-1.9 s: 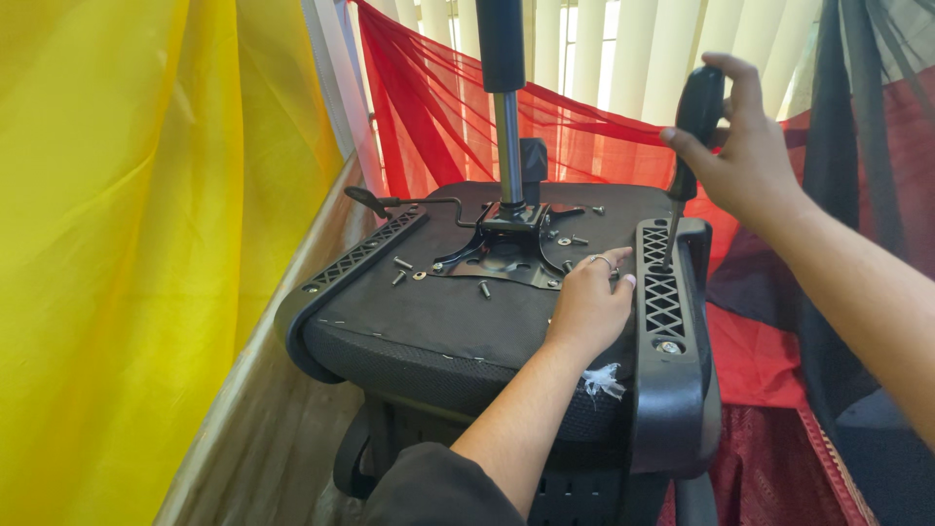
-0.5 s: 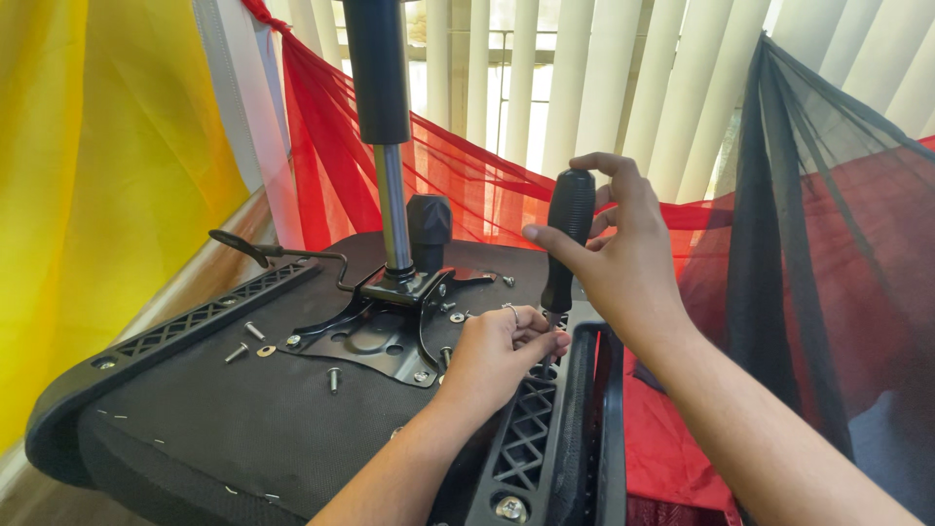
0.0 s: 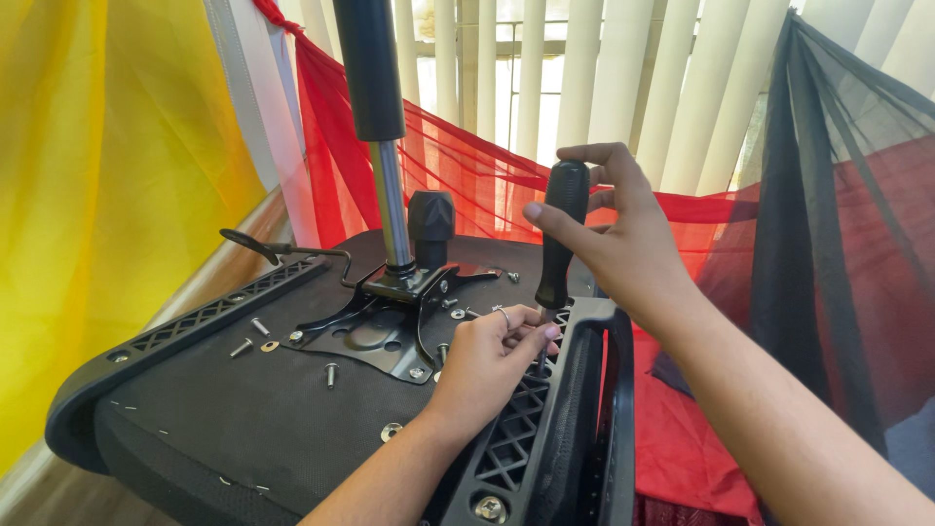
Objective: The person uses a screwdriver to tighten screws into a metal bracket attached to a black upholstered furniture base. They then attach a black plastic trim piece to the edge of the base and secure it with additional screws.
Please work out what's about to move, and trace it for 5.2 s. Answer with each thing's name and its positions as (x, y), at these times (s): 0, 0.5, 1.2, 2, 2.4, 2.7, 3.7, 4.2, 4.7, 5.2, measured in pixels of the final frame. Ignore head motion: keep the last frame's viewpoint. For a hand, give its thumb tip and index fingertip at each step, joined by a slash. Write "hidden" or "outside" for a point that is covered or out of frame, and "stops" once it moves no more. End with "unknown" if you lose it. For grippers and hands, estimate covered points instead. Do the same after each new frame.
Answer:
right hand: (535, 216)/(568, 162) (536, 201)/(541, 158) (529, 202)/(539, 160) (540, 205)/(552, 156) (555, 200)/(545, 152) (544, 201)/(554, 160) (574, 194)/(568, 159) (581, 190)/(571, 151) (587, 195)/(576, 150) (582, 205)/(572, 148)

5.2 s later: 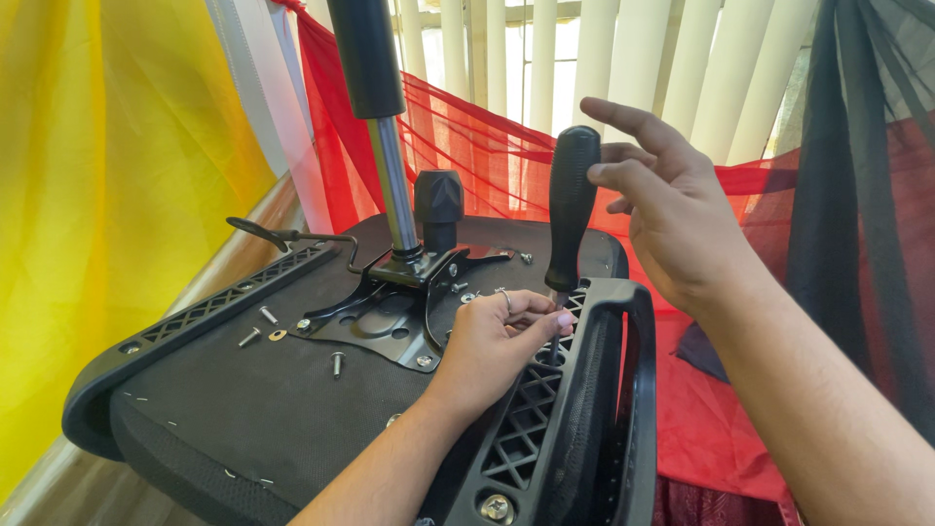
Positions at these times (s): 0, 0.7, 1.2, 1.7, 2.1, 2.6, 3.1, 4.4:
right hand: (594, 174)/(583, 111) (570, 183)/(576, 128) (569, 180)/(579, 125) (575, 185)/(576, 116) (555, 188)/(563, 115) (552, 170)/(565, 139) (562, 158)/(559, 160) (537, 187)/(542, 170)

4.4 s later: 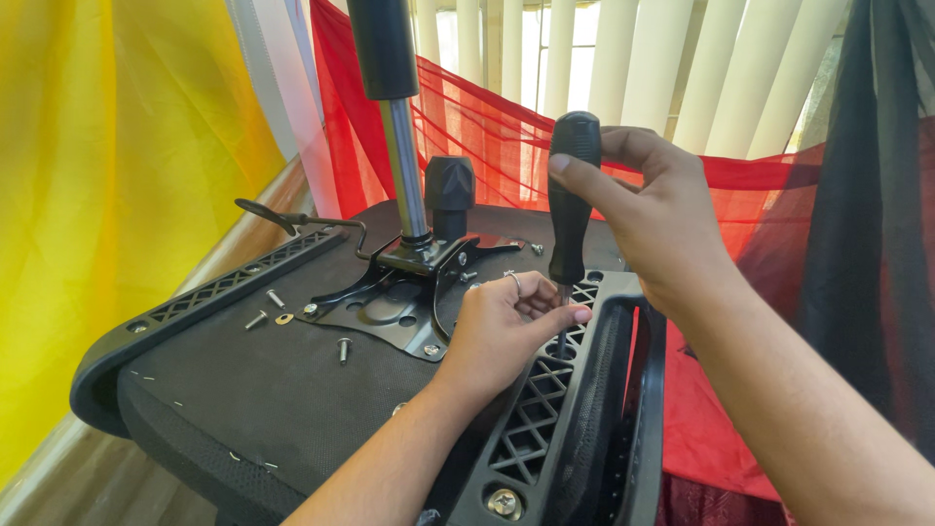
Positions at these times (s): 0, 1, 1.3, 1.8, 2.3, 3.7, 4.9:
left hand: (583, 315)/(567, 315) (577, 305)/(577, 305) (569, 294)/(579, 286) (571, 296)/(578, 290) (573, 296)/(579, 294) (564, 299)/(576, 302) (570, 298)/(555, 303)
right hand: (560, 171)/(564, 154) (575, 161)/(565, 162) (571, 157)/(562, 155) (572, 152)/(563, 147) (566, 164)/(564, 154) (554, 181)/(569, 169) (559, 168)/(541, 164)

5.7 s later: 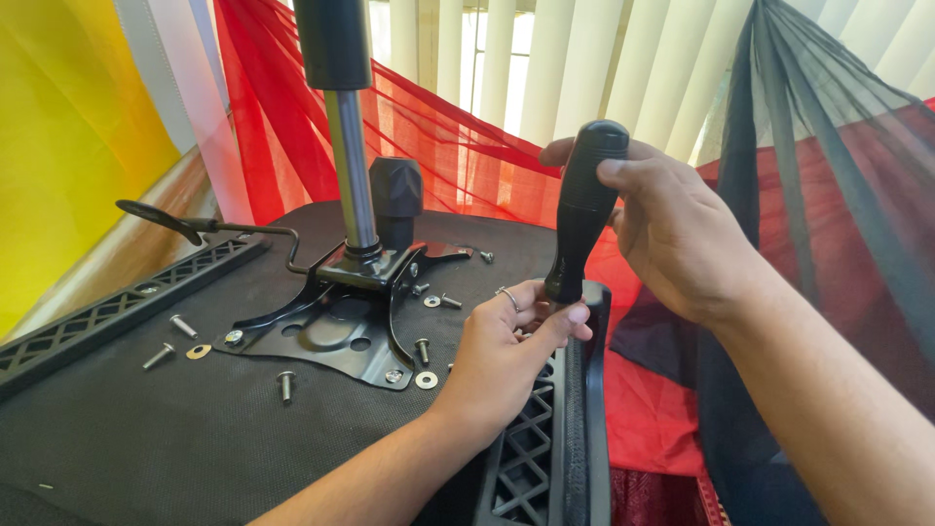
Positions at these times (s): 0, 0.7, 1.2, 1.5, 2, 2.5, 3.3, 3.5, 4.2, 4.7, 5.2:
black-handled screwdriver: (574, 244) (555, 242) (556, 240) (568, 236) (563, 234) (562, 237) (548, 234) (557, 234) (559, 234) (563, 236) (576, 238)
left hand: (581, 312)/(586, 300) (570, 310)/(567, 303) (571, 309)/(562, 305) (578, 304)/(582, 287) (567, 301)/(566, 296) (563, 302)/(570, 295) (569, 297)/(548, 298) (563, 295)/(573, 289) (564, 299)/(569, 296) (573, 298)/(555, 311) (576, 298)/(588, 295)
right hand: (597, 169)/(560, 161) (568, 169)/(579, 157) (562, 172)/(570, 155) (594, 155)/(567, 152) (590, 153)/(562, 160) (589, 155)/(565, 157) (571, 164)/(562, 157) (587, 153)/(564, 152) (590, 151)/(566, 153) (590, 149)/(571, 146) (573, 157)/(581, 144)

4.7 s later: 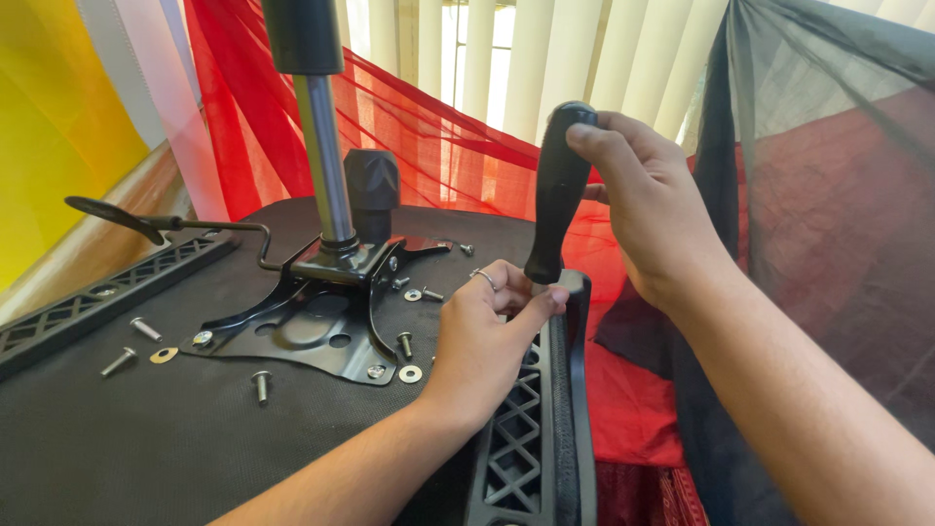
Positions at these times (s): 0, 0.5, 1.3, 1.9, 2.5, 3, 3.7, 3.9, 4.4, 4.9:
left hand: (561, 289)/(542, 303) (565, 288)/(575, 286) (560, 288)/(556, 281) (558, 286)/(560, 290) (558, 288)/(563, 289) (559, 287)/(564, 292) (560, 288)/(565, 294) (560, 289)/(565, 293) (562, 288)/(565, 301) (563, 287)/(568, 294)
right hand: (578, 134)/(558, 132) (560, 142)/(567, 129) (556, 156)/(568, 105) (575, 145)/(569, 85) (582, 139)/(568, 96) (575, 139)/(564, 89) (539, 154)/(565, 96) (560, 146)/(566, 89) (572, 141)/(567, 86) (576, 138)/(567, 85)

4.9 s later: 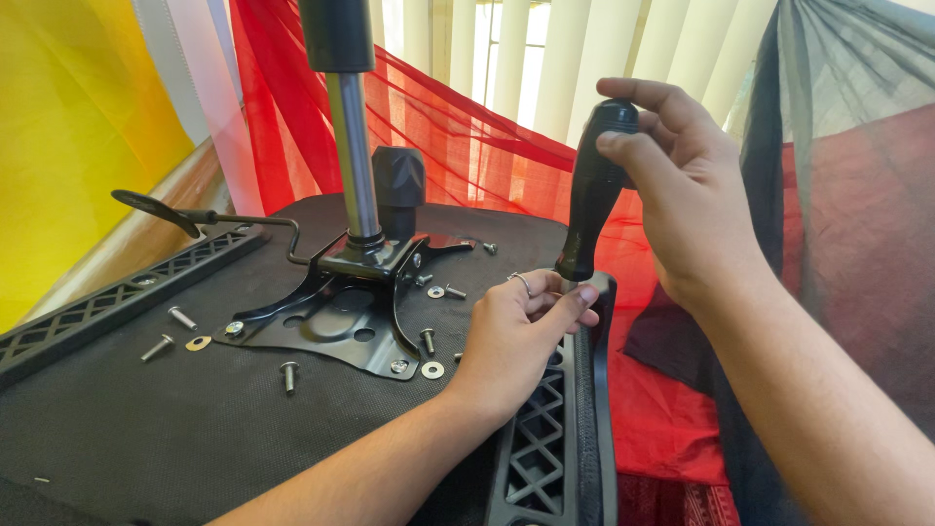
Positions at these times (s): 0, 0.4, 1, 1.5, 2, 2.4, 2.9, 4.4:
right hand: (609, 139)/(601, 87) (580, 147)/(583, 91) (600, 143)/(583, 82) (599, 145)/(603, 94) (614, 139)/(607, 91) (593, 142)/(601, 85) (607, 137)/(607, 85) (618, 129)/(616, 93)

